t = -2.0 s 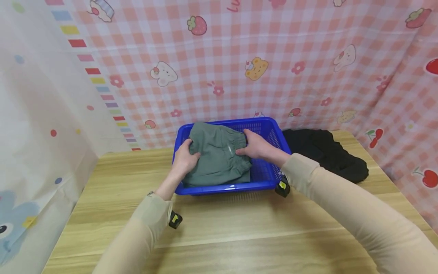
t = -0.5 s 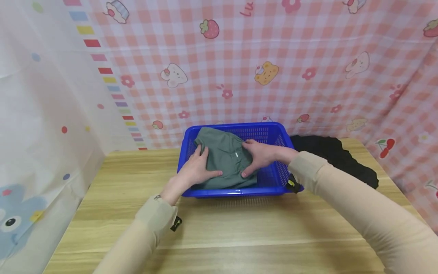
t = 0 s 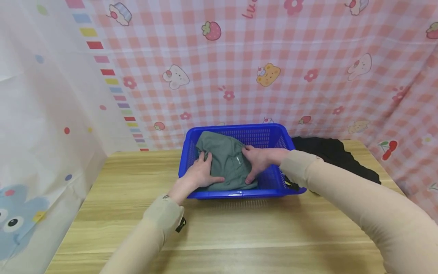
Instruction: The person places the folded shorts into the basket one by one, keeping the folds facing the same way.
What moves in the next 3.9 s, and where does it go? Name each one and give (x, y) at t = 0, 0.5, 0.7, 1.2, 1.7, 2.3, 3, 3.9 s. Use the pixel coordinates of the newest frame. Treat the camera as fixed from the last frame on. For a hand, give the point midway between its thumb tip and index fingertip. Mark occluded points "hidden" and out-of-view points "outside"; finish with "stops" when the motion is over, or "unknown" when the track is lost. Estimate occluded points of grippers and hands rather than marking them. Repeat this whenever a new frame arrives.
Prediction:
right hand: (241, 162) (242, 164) (244, 162) (248, 155) (260, 161) (279, 170) unknown

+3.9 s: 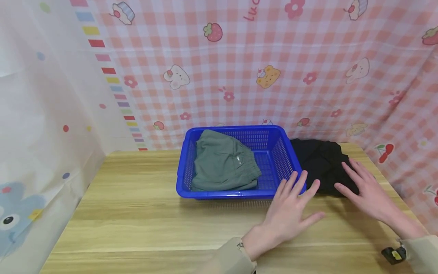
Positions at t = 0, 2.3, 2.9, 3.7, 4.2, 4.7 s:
folded black shorts: (324, 167) (324, 167) (342, 186) (349, 204) (354, 213) (362, 222)
left hand: (316, 194) (307, 182) unknown
right hand: (333, 171) (338, 193) (346, 180) (350, 191) (347, 197) (349, 207)

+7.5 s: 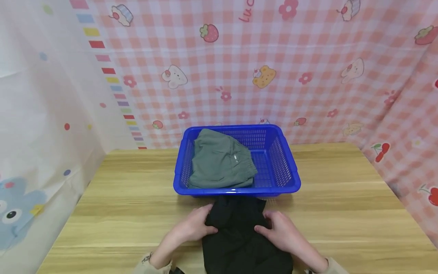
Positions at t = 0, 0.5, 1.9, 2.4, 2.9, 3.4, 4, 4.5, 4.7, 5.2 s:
folded black shorts: (242, 238) (236, 236) (240, 188) (246, 152) (242, 138) (233, 137) (224, 146) (225, 152) (225, 155) (224, 157)
left hand: (216, 214) (214, 218) (208, 167) (209, 137) (209, 126) (204, 124) (199, 132) (199, 138) (199, 141) (204, 144)
right hand: (258, 224) (255, 224) (263, 182) (269, 149) (264, 134) (252, 130) (242, 138) (242, 146) (245, 147) (237, 143)

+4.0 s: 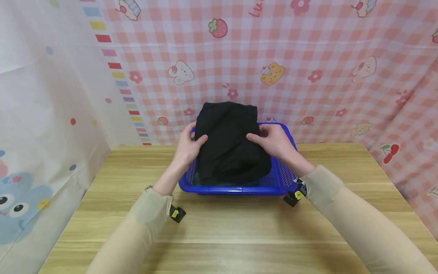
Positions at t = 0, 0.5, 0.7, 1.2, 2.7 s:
folded black shorts: (230, 144) (231, 150) (230, 153) (230, 156) (232, 159)
left hand: (205, 129) (204, 136) (204, 138) (210, 141) (220, 156)
right hand: (248, 137) (248, 144) (251, 145) (243, 141) (243, 162)

